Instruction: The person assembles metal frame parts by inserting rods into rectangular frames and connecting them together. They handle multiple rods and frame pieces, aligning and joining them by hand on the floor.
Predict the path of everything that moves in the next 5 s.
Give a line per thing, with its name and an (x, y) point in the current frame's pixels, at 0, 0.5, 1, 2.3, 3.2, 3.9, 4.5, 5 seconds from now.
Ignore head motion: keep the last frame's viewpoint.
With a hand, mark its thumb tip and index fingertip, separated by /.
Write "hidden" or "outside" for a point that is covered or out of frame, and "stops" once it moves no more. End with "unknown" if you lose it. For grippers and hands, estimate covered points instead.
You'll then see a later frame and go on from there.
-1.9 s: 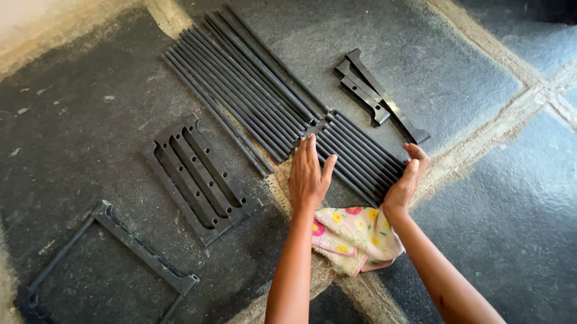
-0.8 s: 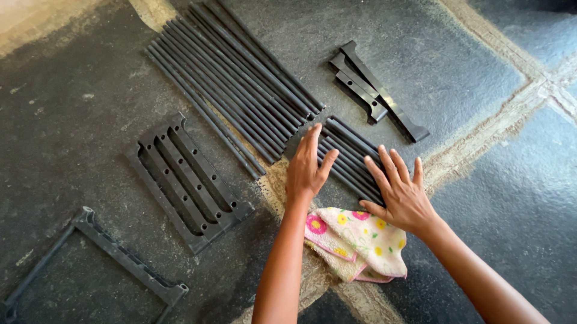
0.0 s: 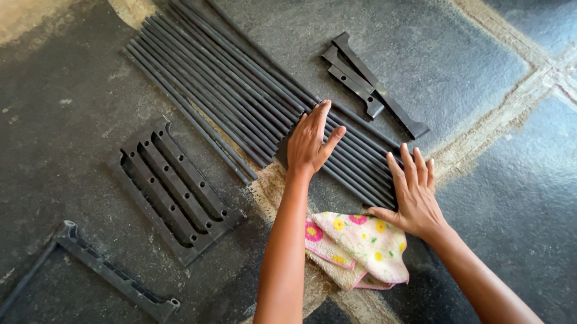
long black side bracket: (377, 87) (377, 87) (377, 87) (377, 87) (377, 91) (260, 89) (112, 234) (110, 245)
left hand: (343, 129)/(326, 99) (343, 125)/(330, 100) (343, 124)/(329, 98) (332, 130)/(324, 103) (332, 170)/(312, 140) (263, 233)/(242, 223) (150, 283)/(133, 280) (166, 272)/(153, 269)
right hand: (366, 210)/(391, 153) (381, 177)/(395, 139) (406, 157)/(390, 142) (431, 172)/(432, 156) (409, 142)/(417, 127) (295, 179)/(297, 157) (139, 294)/(130, 279) (209, 230)/(205, 218)

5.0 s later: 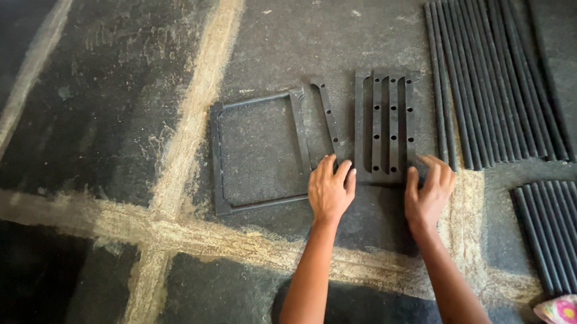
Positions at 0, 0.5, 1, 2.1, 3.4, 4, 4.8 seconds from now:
long black side bracket: (329, 121) (331, 117) (341, 127) (349, 124) (353, 129) stops
black rectangular frame: (262, 151) (262, 151) (262, 151) (262, 151) (262, 151) (262, 151) (270, 142)
left hand: (353, 168)/(346, 159) (334, 158)/(323, 147) (339, 161)/(335, 150) (357, 172)/(346, 153) (354, 185)/(341, 163) (296, 215)/(268, 205) (237, 187)/(241, 184)
right hand: (413, 166)/(421, 156) (412, 162)/(420, 154) (407, 164)/(420, 156) (409, 164)/(418, 153) (411, 167)/(424, 155) (359, 207)/(355, 192) (306, 217)/(302, 202)

